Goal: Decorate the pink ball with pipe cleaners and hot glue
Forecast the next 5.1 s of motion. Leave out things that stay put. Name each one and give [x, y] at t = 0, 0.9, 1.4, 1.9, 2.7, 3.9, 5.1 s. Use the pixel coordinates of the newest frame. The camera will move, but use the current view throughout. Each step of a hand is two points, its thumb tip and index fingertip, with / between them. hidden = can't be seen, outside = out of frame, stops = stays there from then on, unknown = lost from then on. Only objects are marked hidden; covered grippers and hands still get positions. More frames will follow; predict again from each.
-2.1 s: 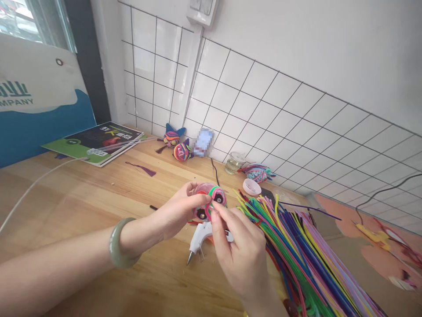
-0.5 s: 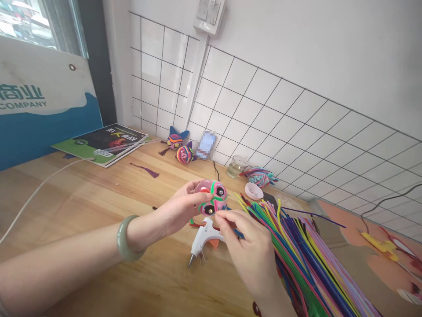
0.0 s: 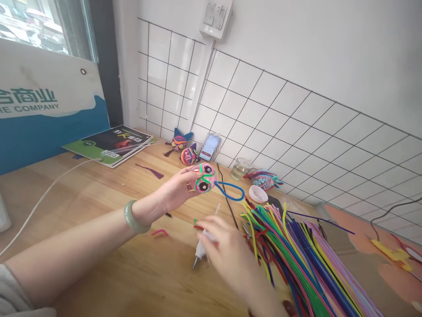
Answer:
pink ball ornament with eyes and blue loop: [203, 179] [200, 173] [199, 180] [202, 187] [203, 190] stops
white hot glue gun: [206, 242] [245, 227] [265, 211] [244, 209] [241, 210] stops
left hand: [202, 174]/[205, 168] [197, 165]/[202, 157] [197, 164]/[206, 169] [203, 165]/[212, 177] [206, 168]/[214, 179] [207, 171]/[213, 176] [209, 171]/[214, 177]
right hand: [203, 234]/[194, 227] [245, 238]/[242, 238] [247, 217]/[250, 245] [232, 215]/[232, 224] [229, 215]/[234, 209] [230, 218]/[231, 211] [231, 218]/[234, 215]

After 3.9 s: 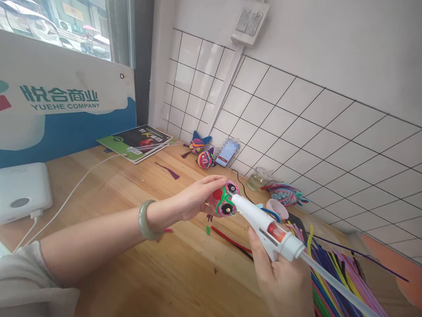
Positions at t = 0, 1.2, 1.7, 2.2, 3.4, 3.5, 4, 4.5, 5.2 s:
pink ball ornament with eyes and blue loop: [224, 198] [225, 198] [224, 197] [222, 194] [215, 179] [217, 181] [230, 206] [232, 208] [233, 209]
white hot glue gun: [268, 231] [270, 231] [273, 235] [276, 239] [222, 245] stops
short pink pipe cleaner piece: [168, 231] [168, 231] [168, 231] [168, 231] [162, 248] [161, 251] [245, 206] [237, 208] [235, 206]
left hand: [230, 178]/[233, 184] [231, 178]/[234, 185] [230, 177]/[234, 184] [227, 179]/[229, 179] [219, 161]/[224, 166] [221, 164]/[225, 167] [237, 188]/[238, 187] [241, 192]/[239, 189] [243, 196]/[239, 190]

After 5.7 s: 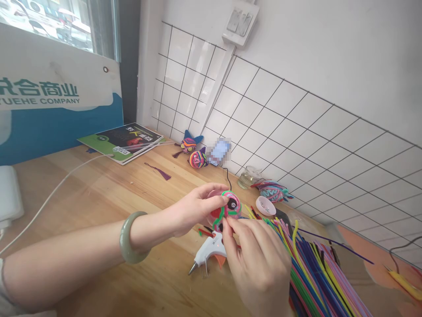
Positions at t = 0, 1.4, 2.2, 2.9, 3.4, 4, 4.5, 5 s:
pink ball ornament with eyes and blue loop: [225, 210] [224, 210] [223, 211] [225, 211] [224, 211] [223, 214] [222, 218] [222, 220]
short pink pipe cleaner piece: [226, 212] [229, 214] [230, 217] [231, 216] [235, 225] [230, 216] [226, 219] [224, 220]
left hand: [233, 196]/[230, 190] [231, 201]/[231, 191] [231, 207]/[231, 193] [231, 207]/[232, 192] [233, 206]/[231, 191] [234, 209]/[231, 194] [234, 214]/[230, 198] [232, 218]/[230, 200]

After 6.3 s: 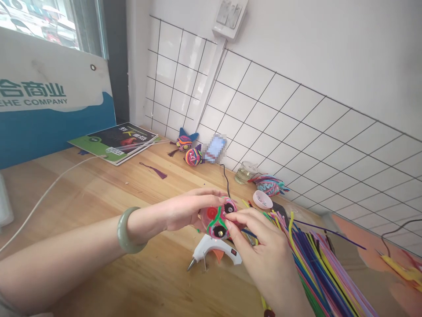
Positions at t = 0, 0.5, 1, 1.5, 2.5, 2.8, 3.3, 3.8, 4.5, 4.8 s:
left hand: [227, 201]/[231, 199] [226, 206]/[230, 199] [228, 208]/[231, 199] [229, 207]/[231, 198] [230, 213]/[233, 204] [231, 212]/[233, 204] [235, 211]/[229, 195] [236, 210]/[230, 194] [233, 217]/[233, 193] [232, 216]/[233, 194]
right hand: [232, 222]/[225, 223] [235, 222]/[229, 230] [235, 222]/[230, 231] [237, 225]/[232, 223] [237, 223]/[235, 229] [237, 221]/[235, 225] [239, 220]/[237, 224] [242, 220]/[238, 220] [237, 219]/[236, 223] [237, 220]/[236, 224]

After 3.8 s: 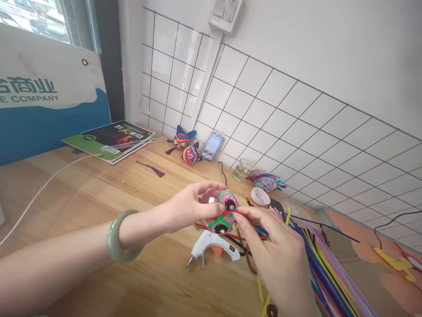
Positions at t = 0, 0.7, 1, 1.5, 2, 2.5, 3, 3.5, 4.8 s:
left hand: [233, 207]/[228, 191] [231, 214]/[230, 190] [229, 213]/[231, 192] [232, 225]/[232, 193] [229, 224]/[230, 195] [231, 230]/[236, 200] [228, 221]/[228, 193] [228, 217]/[228, 188] [226, 219]/[230, 192]
right hand: [240, 217]/[236, 217] [235, 216]/[233, 220] [234, 217]/[233, 221] [235, 218]/[233, 222] [234, 219]/[231, 224] [231, 211]/[234, 210] [246, 203]/[239, 200] [237, 213]/[233, 219] [235, 214]/[235, 221]

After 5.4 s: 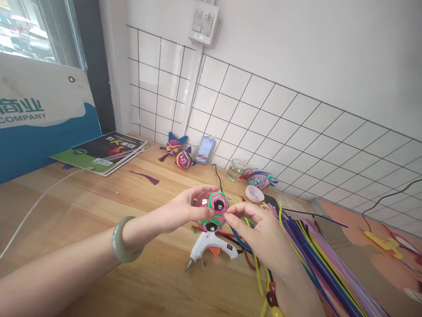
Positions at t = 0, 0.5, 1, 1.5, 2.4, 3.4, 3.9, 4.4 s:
pink ball ornament with eyes and blue loop: [211, 210] [211, 205] [205, 186] [204, 187] [205, 190] [204, 187] [205, 191] [206, 191]
short pink pipe cleaner piece: [221, 214] [221, 214] [212, 190] [205, 179] [209, 189] [208, 185] [209, 188] [210, 189]
left hand: [218, 213]/[219, 191] [218, 214]/[219, 186] [205, 190]/[206, 168] [198, 177]/[211, 176] [202, 184]/[211, 177] [201, 181]/[211, 175] [202, 184]/[210, 177] [202, 185]/[210, 177]
right hand: [226, 213]/[225, 219] [226, 216]/[225, 226] [281, 198]/[277, 190] [227, 251]/[221, 242] [242, 234]/[236, 230] [248, 233]/[243, 237] [258, 253]/[254, 249] [255, 251]/[252, 247]

